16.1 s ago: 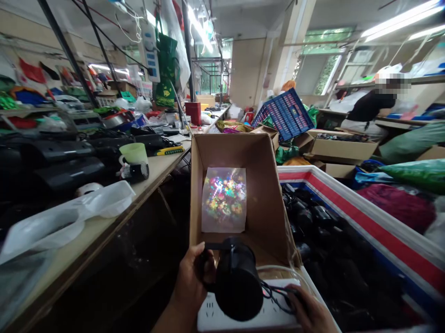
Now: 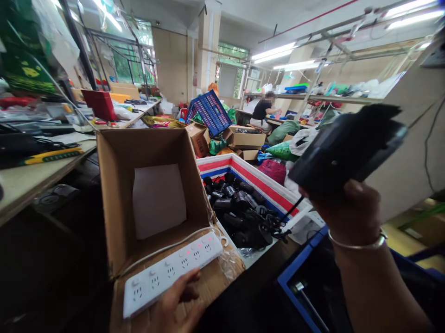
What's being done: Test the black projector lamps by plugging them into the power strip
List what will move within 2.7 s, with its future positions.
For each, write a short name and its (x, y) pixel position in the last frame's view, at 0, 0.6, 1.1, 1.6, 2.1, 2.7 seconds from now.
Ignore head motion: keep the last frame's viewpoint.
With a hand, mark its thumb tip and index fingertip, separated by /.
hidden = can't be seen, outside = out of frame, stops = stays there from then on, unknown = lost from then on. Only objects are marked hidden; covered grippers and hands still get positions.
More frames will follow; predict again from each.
black projector lamp: (346, 153) (209, 272) (196, 267) (215, 314) (203, 312) (142, 270)
right hand: (337, 177)/(330, 151) (224, 288)/(223, 234) (206, 284)/(215, 235) (248, 313)/(244, 296) unknown

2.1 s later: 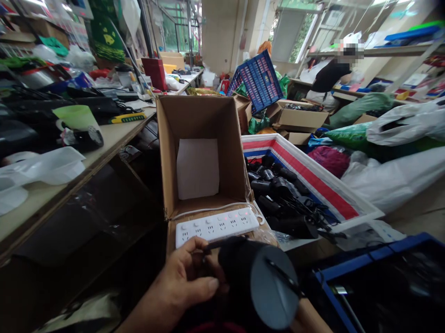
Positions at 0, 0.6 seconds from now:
black projector lamp: (259, 280) (193, 224)
left hand: (222, 285)/(210, 255) (171, 251)/(173, 238)

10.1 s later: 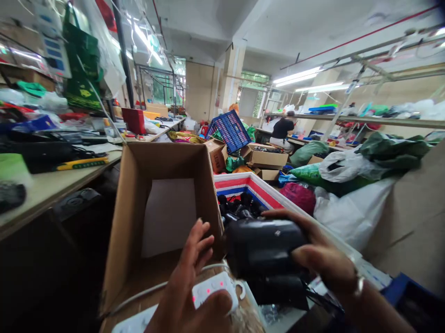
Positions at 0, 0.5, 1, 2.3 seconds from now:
black projector lamp: (266, 249) (239, 301) (203, 284) (164, 262)
left hand: (224, 284)/(204, 228) (208, 320)/(202, 307) (185, 312)/(179, 293) (127, 313)/(125, 296)
right hand: (295, 248)/(274, 213) (252, 307)/(256, 269) (246, 330)/(250, 255) (198, 296)/(201, 296)

